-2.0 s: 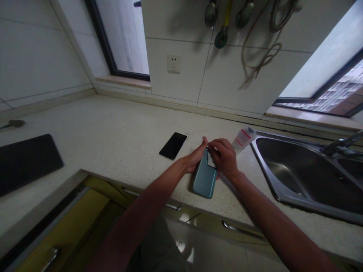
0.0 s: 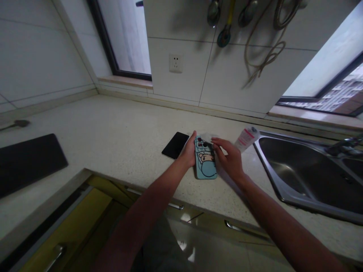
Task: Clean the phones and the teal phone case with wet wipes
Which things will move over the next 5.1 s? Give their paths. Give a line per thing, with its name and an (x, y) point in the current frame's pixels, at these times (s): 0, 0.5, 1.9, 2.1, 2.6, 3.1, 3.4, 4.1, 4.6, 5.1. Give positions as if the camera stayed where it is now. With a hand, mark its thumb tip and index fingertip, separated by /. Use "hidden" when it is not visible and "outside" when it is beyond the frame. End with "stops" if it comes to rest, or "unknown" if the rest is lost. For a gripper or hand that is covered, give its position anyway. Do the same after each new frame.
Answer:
teal phone case: (205, 158) (205, 158) (201, 156) (204, 159) (210, 165) (208, 166) (205, 162) (203, 158) (207, 164) (204, 162)
white wet wipe: (208, 139) (205, 140) (209, 163) (210, 151) (208, 142) (201, 145) (199, 155) (213, 150) (211, 143) (197, 155)
left hand: (196, 133)/(211, 136) (196, 133)/(210, 136) (192, 133)/(206, 136) (197, 134)/(212, 139) (201, 133)/(218, 146) (195, 133)/(216, 143) (192, 132)/(211, 137) (191, 130)/(209, 135) (201, 134)/(218, 144) (192, 131)/(211, 138)
right hand: (214, 146)/(210, 143) (206, 153)/(201, 150) (215, 160)/(212, 162) (217, 150)/(215, 150) (212, 144)/(208, 143) (207, 149)/(201, 149) (206, 159)/(200, 161) (214, 152)/(211, 152) (215, 145)/(211, 143) (203, 160)/(198, 159)

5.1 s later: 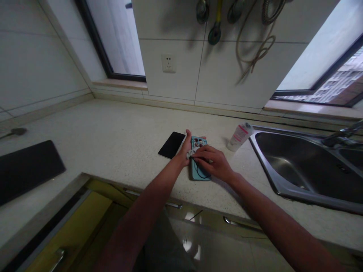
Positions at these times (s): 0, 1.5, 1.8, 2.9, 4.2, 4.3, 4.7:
white phone with black screen: (172, 144) (172, 144) (172, 144) (178, 146) (192, 154) stops
white wet wipe: (191, 153) (216, 146) (214, 143) (217, 155) (208, 144) (207, 142) (200, 132)
left hand: (187, 130)/(206, 137) (212, 138)/(203, 134) (211, 140)/(203, 135) (184, 144)/(174, 137) (191, 136)/(198, 141) (190, 137)/(198, 142) (187, 132)/(200, 138)
right hand: (197, 159)/(192, 158) (219, 135)/(219, 137) (211, 140)/(212, 148) (212, 146)/(212, 152) (208, 144)/(210, 139) (207, 143)/(210, 139) (199, 136)/(200, 132)

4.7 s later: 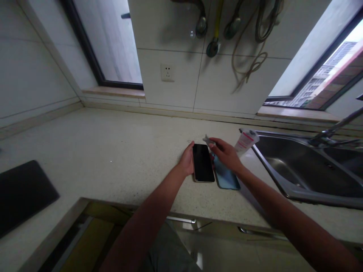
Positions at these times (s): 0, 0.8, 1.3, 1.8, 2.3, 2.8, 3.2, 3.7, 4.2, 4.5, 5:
white phone with black screen: (203, 162) (199, 156) (202, 162) (200, 159) (201, 160) (201, 158) stops
white wet wipe: (209, 141) (199, 171) (200, 138) (201, 168) (197, 138) (212, 147) (211, 147) (205, 148) (194, 163) (201, 163) (209, 150)
left hand: (195, 142)/(209, 147) (187, 140)/(203, 143) (190, 139)/(207, 143) (187, 139)/(205, 144) stops
right hand: (210, 146)/(208, 140) (212, 188)/(203, 181) (199, 160)/(196, 147) (210, 190)/(201, 178) (198, 158)/(193, 147) (215, 156)/(206, 154) (212, 154)/(208, 145) (209, 153)/(205, 151) (197, 172)/(195, 173) (206, 170)/(205, 172) (211, 154)/(212, 157)

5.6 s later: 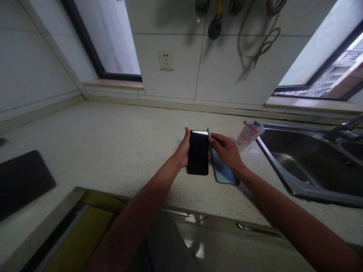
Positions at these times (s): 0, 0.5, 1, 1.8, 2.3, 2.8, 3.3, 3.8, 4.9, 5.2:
white phone with black screen: (198, 152) (202, 157) (199, 153) (194, 148) (195, 149) (196, 151) (200, 158) (200, 156) (194, 144) (193, 144)
white wet wipe: (210, 138) (199, 133) (193, 139) (197, 163) (203, 158) (206, 152) (214, 147) (209, 144) (209, 147) (207, 147)
right hand: (210, 139)/(206, 135) (207, 141)/(200, 133) (194, 157)/(187, 148) (201, 168)/(206, 169) (203, 158)/(208, 159) (206, 150)/(207, 156) (213, 140)/(214, 148) (207, 146)/(208, 148) (202, 152)/(209, 160) (202, 156)/(208, 161)

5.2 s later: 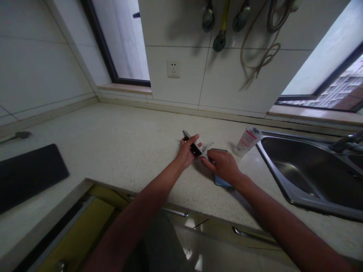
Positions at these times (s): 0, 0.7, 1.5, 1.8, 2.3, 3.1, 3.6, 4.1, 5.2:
white phone with black screen: (193, 146) (187, 149) (191, 150) (192, 148) (196, 152) (204, 161) (202, 154) (194, 147) (201, 156)
white wet wipe: (206, 150) (191, 157) (192, 160) (190, 162) (199, 151) (200, 138) (191, 143) (191, 155) (211, 141)
right hand: (200, 158)/(206, 163) (199, 170)/(194, 149) (199, 166)/(195, 166) (196, 168)/(195, 168) (205, 154)/(200, 152) (195, 152)/(193, 138) (194, 160)/(186, 155) (200, 167)/(191, 164) (214, 137)/(212, 138)

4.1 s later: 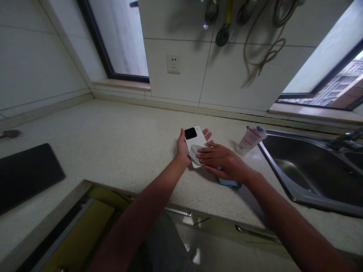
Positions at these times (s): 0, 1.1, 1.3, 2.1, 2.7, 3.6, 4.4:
white phone with black screen: (197, 146) (204, 155) (206, 157) (204, 159) (192, 146) (192, 146) (194, 153)
white wet wipe: (196, 154) (216, 140) (221, 139) (199, 150) (201, 148) (223, 141) hidden
left hand: (183, 129)/(200, 126) (196, 132)/(217, 138) (198, 133)/(220, 142) (193, 132)/(212, 141) (178, 129)/(198, 131) (186, 127)/(194, 133) (198, 131)/(197, 140)
right hand: (205, 167)/(196, 164) (219, 136)/(216, 137) (223, 133)/(220, 136) (201, 155)/(193, 150) (206, 156)/(199, 155) (226, 140)/(224, 136) (237, 161)/(236, 157)

